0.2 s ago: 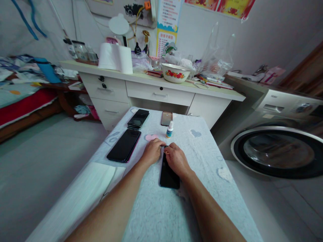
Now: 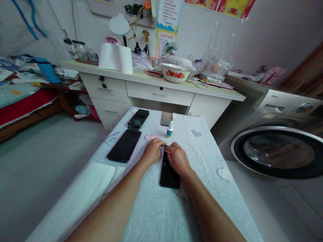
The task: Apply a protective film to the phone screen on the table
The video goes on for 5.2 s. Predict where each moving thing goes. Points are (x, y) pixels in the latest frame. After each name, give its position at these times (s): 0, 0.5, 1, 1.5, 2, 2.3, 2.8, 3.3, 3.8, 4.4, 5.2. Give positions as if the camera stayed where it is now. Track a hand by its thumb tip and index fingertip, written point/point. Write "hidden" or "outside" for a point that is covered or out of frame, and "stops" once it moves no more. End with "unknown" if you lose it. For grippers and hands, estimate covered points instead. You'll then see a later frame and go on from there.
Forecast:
small thin stick tool: (168, 152) (174, 149) (178, 148) (174, 148) (166, 148) (164, 151) (167, 146) (176, 146) (176, 146) (164, 145) (160, 159)
right hand: (170, 152)/(165, 152) (176, 149)/(172, 150) (181, 148)/(177, 148) (176, 147)/(172, 147) (169, 148)/(165, 150) (167, 151)/(161, 152) (170, 146)/(166, 147) (179, 146)/(173, 146) (178, 145)/(174, 147) (166, 144)/(162, 146) (163, 158)/(159, 163)

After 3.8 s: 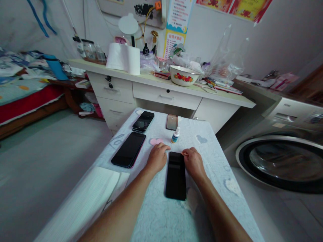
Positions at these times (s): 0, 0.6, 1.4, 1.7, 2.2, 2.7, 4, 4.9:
small thin stick tool: (184, 154) (171, 152) (167, 168) (167, 175) (166, 183) (165, 193) (167, 202) (180, 205)
left hand: (165, 154)/(171, 150) (163, 152)/(170, 148) (164, 154)/(172, 152) (165, 154)/(172, 152) (169, 154)/(172, 152) (169, 155)/(171, 153) (169, 155)/(171, 155) (169, 156)/(169, 156)
right hand: (185, 154)/(181, 155) (173, 151)/(169, 153) (171, 168)/(166, 173) (172, 175)/(166, 181) (171, 181)/(167, 188) (172, 193)/(167, 200) (175, 203)/(170, 210) (186, 204)/(181, 210)

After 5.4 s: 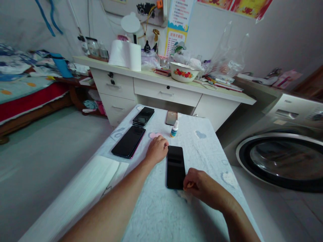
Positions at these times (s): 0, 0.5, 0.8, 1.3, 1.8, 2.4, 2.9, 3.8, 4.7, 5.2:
small thin stick tool: (184, 188) (185, 185) (184, 181) (184, 162) (184, 154) (183, 156) (183, 168) (183, 152) stops
right hand: (192, 189)/(185, 191) (191, 186)/(186, 188) (187, 182)/(185, 183) (187, 163)/(184, 164) (186, 153)/(184, 154) (186, 156)/(182, 156) (186, 168)/(183, 169) (185, 152)/(182, 152) stops

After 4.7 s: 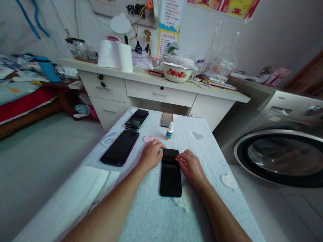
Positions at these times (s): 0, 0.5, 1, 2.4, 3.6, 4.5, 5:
small thin stick tool: (177, 159) (176, 158) (177, 155) (178, 151) (178, 149) (171, 156) (172, 157)
right hand: (179, 159)/(176, 160) (178, 157)/(176, 158) (178, 155)/(177, 155) (181, 153)/(175, 152) (179, 149)/(176, 149) (175, 156)/(170, 155) (174, 157)/(171, 157)

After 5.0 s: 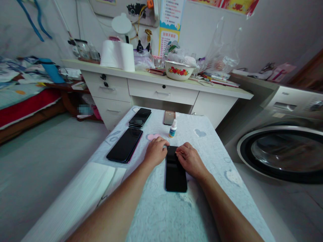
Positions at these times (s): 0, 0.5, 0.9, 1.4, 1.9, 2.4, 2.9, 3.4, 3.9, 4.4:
small thin stick tool: (177, 153) (178, 149) (179, 148) (175, 153) (177, 149) (182, 146) (179, 148) (172, 155) (176, 149) (182, 146)
right hand: (179, 153)/(176, 153) (180, 149)/(176, 149) (181, 148)/(178, 149) (178, 154)/(174, 155) (180, 149)/(176, 150) (184, 146)/(180, 147) (181, 148)/(177, 148) (175, 155)/(171, 156) (179, 149)/(175, 149) (184, 147)/(180, 147)

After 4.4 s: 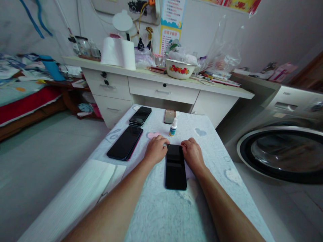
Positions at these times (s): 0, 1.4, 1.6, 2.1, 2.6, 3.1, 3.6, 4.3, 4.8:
small thin stick tool: (182, 145) (177, 145) (177, 143) (175, 144) (174, 144) (175, 144) (170, 145) (173, 144) (169, 145)
right hand: (184, 145)/(180, 146) (180, 145)/(176, 146) (180, 144)/(176, 145) (177, 144)/(174, 145) (176, 145)/(174, 146) (176, 144)/(174, 145) (173, 146)/(170, 146) (175, 144)/(172, 146) (172, 146)/(169, 147)

